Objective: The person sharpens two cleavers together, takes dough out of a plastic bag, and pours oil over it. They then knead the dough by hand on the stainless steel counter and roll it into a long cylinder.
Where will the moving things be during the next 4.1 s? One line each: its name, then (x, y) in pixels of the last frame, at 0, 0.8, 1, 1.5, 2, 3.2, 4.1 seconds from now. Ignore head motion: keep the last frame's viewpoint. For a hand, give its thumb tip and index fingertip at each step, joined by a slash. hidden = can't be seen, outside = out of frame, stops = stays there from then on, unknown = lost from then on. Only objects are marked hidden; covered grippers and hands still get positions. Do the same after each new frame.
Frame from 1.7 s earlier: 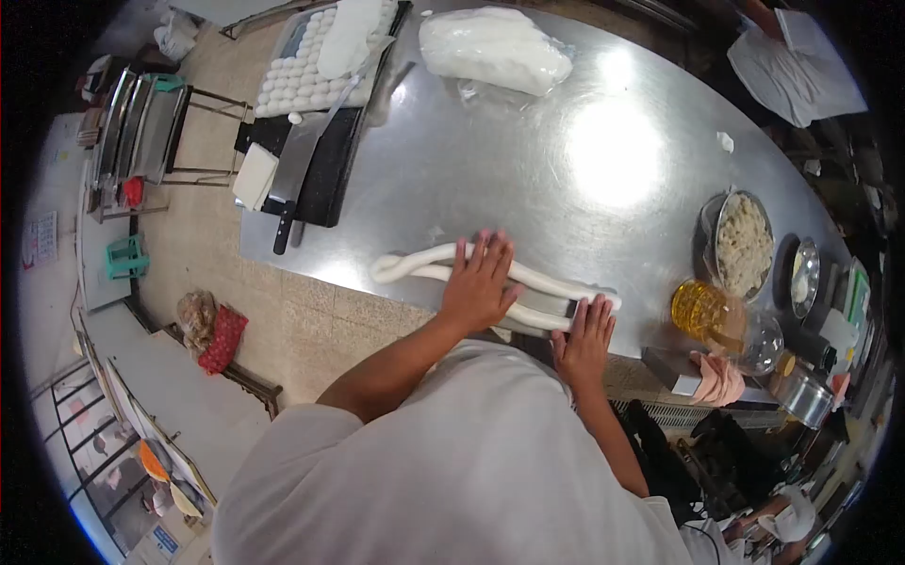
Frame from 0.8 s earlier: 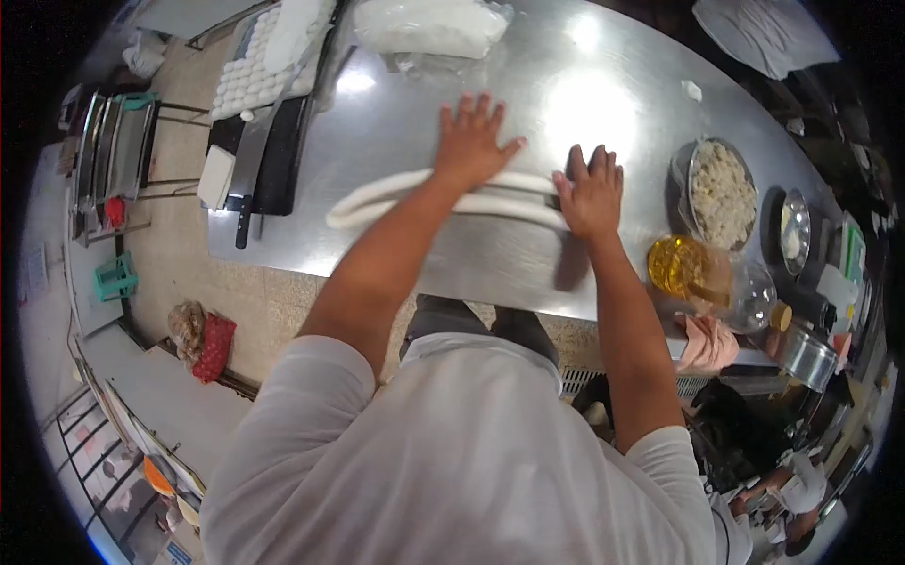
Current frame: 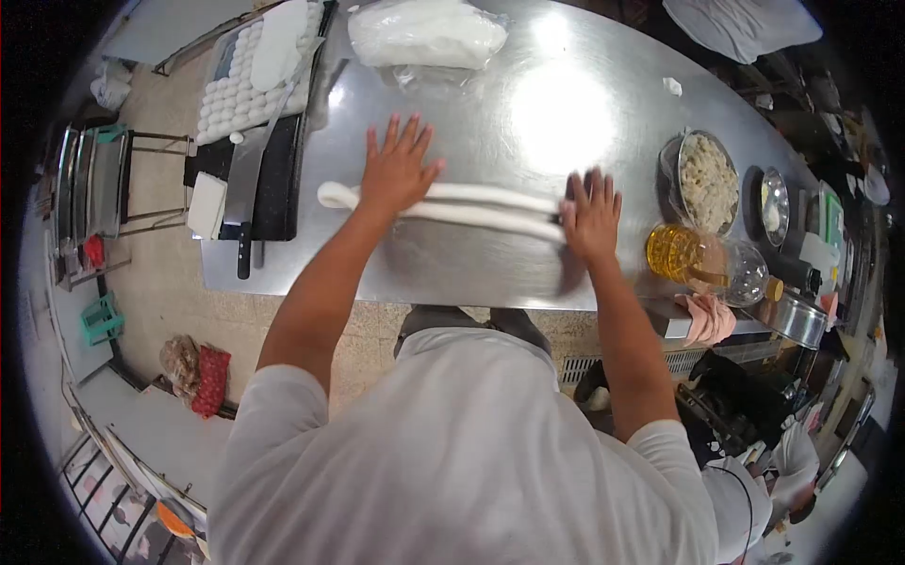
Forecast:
long folded dough rope: (452, 203) (438, 223) (444, 248) (458, 222) (461, 233) (466, 185) (440, 212)
left hand: (438, 163)/(425, 126) (394, 196)/(386, 159) (391, 217)/(381, 181) (379, 192)/(364, 166) (400, 210)/(393, 194) (548, 176)/(525, 134) (509, 235)/(505, 193)
right hand: (563, 202)/(577, 173) (503, 231)/(532, 198) (496, 284)/(524, 248) (525, 258)/(527, 227) (545, 269)/(545, 245) (558, 189)/(580, 160) (549, 234)/(575, 204)

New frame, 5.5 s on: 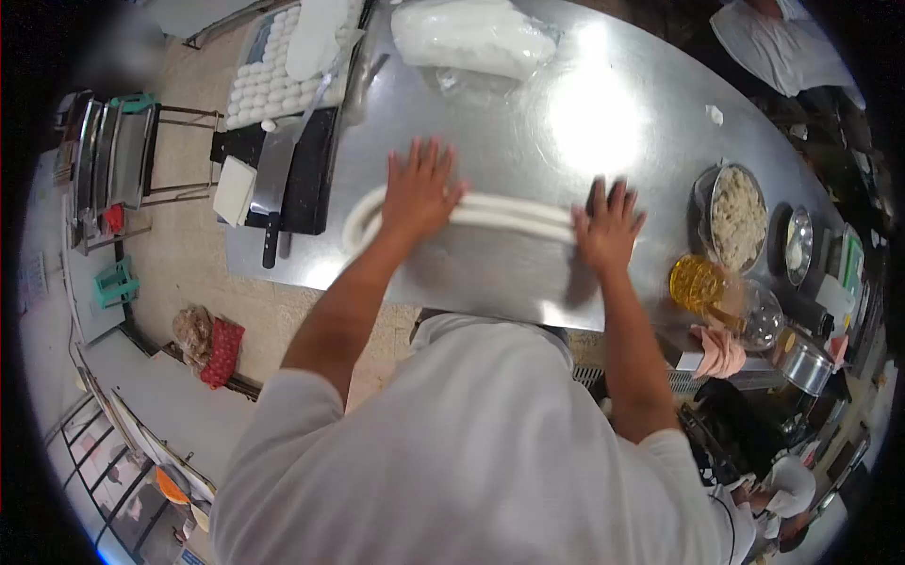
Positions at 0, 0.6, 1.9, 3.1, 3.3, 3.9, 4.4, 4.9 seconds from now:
long folded dough rope: (484, 210) (478, 222) (478, 234) (470, 250) (455, 250) (471, 249) (487, 259) (475, 252)
left hand: (461, 189)/(447, 147) (429, 200)/(417, 161) (524, 245)/(515, 199) (470, 280)/(477, 262) (390, 205)/(390, 207) (356, 233)/(361, 215) (470, 277)/(474, 259) (503, 315)/(501, 300)
right hand: (576, 205)/(601, 177) (563, 223)/(590, 194) (544, 255)/(566, 222) (543, 298)/(558, 267) (529, 244)/(539, 248) (431, 239)/(431, 232) (515, 267)/(517, 274) (569, 259)/(570, 276)

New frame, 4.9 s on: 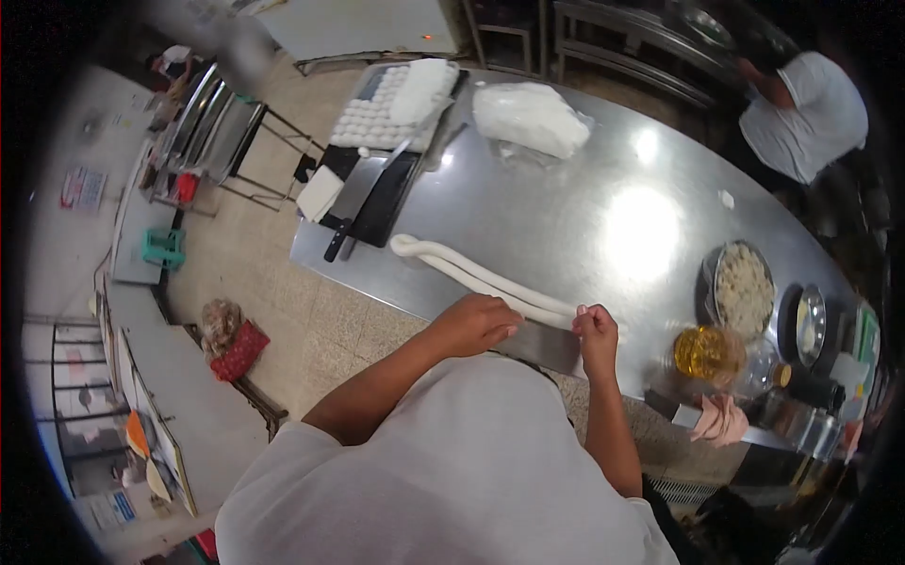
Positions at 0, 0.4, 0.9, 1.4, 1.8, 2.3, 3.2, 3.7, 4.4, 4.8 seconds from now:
long folded dough rope: (502, 290) (530, 303) stops
clear tray of dumplings: (393, 106) (393, 106) (393, 106) (393, 106) (393, 106) (400, 108) (494, 232) (606, 232) (617, 235) (617, 235)
flat metal filling spatula: (414, 136) (414, 136) (414, 136) (415, 143) (448, 140) (453, 122) (626, 203) (707, 198) (696, 296) (733, 318)
left hand: (513, 328)/(515, 317) (448, 300)/(458, 280) (344, 194)/(350, 179) (329, 147)/(331, 137) (341, 94)/(343, 90) (364, 83)/(362, 84) (424, 213)/(408, 208) (577, 258)/(558, 257) (582, 279)/(584, 282) (581, 271)/(585, 284)
right hand: (579, 302)/(579, 319) (514, 268)/(513, 273) (410, 171)/(421, 174) (400, 151)/(418, 153) (417, 159)/(424, 162) (418, 144)/(427, 149) (599, 244)/(602, 246) (692, 221)/(688, 231) (685, 326)/(685, 336) (716, 348)/(717, 355)

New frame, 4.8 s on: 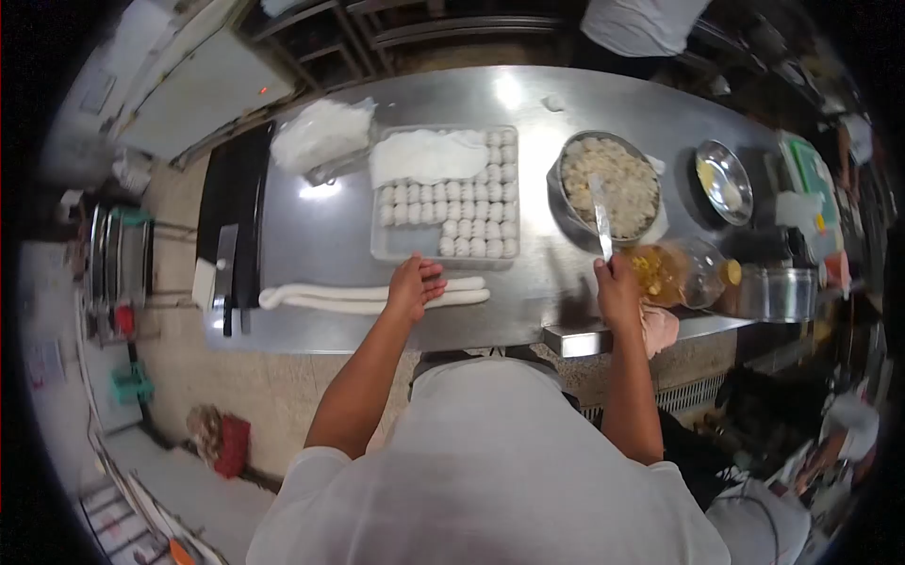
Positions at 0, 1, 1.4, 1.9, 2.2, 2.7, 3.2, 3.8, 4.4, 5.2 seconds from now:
flat metal filling spatula: (601, 218) (573, 231) (581, 262) (617, 248) (630, 239) (632, 227) (655, 222) (679, 234) (662, 253) (592, 205)
left hand: (415, 250)/(429, 258) (462, 146)/(458, 132) (461, 138)/(457, 134) (453, 140)/(450, 137) (456, 140)/(455, 136) (457, 144)/(454, 141) (464, 141)/(462, 138) (467, 145)/(468, 138) (464, 144)/(464, 138) (467, 184)/(477, 160)
right hand: (595, 258)/(603, 264) (586, 276)/(590, 276) (609, 281)/(610, 276) (645, 269)/(647, 266) (653, 266)/(654, 262) (654, 258)/(655, 248) (672, 251)/(674, 241) (690, 269)/(692, 265) (675, 273)/(676, 269) (590, 244)/(595, 243)

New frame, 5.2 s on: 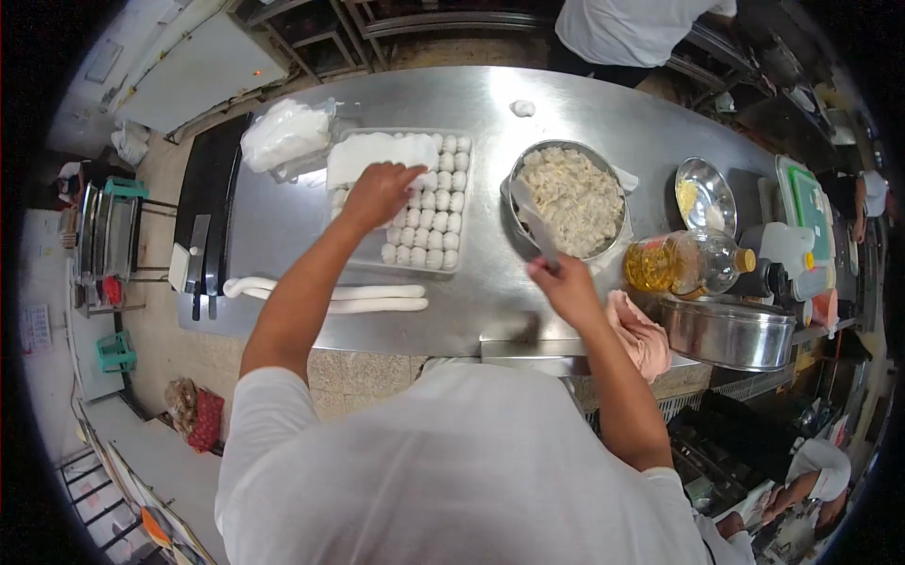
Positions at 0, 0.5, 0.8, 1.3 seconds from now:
flat metal filling spatula: (534, 223) (426, 204) (444, 193) (593, 257)
round white dumpling wrapper: (413, 178) (314, 254) (350, 268) (475, 277)
left hand: (410, 192)/(422, 168) (303, 264)/(296, 260) (321, 258)/(336, 245) (462, 255)/(480, 252)
right hand: (530, 264)/(537, 263) (462, 224)/(463, 214) (486, 224)/(485, 215) (623, 288)/(629, 274)

